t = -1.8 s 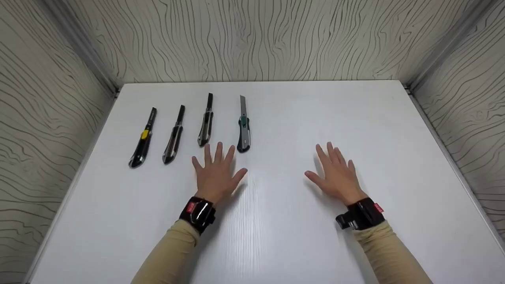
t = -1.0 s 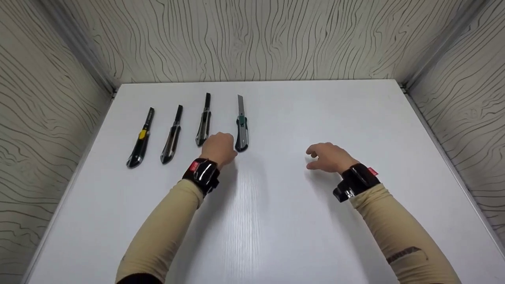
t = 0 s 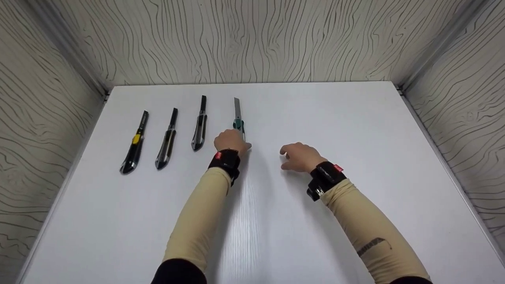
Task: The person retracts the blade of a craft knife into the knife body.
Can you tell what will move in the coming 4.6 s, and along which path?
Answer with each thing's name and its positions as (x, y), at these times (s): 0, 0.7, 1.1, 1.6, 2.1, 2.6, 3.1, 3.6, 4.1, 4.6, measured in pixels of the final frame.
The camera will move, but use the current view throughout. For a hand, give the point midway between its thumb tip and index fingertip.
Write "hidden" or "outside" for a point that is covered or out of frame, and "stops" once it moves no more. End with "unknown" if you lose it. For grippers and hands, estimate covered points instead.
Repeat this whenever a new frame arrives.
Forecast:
green and silver craft knife: (238, 129) (239, 131) (240, 131) (242, 129) (258, 129) (274, 137) (279, 138) (281, 139) (281, 143) (280, 145)
left hand: (250, 153) (244, 154) (243, 154) (245, 154) (260, 160) (274, 167) (280, 168) (283, 170) (284, 178) (285, 178)
right hand: (288, 167) (287, 169) (288, 169) (288, 167) (285, 157) (284, 148) stops

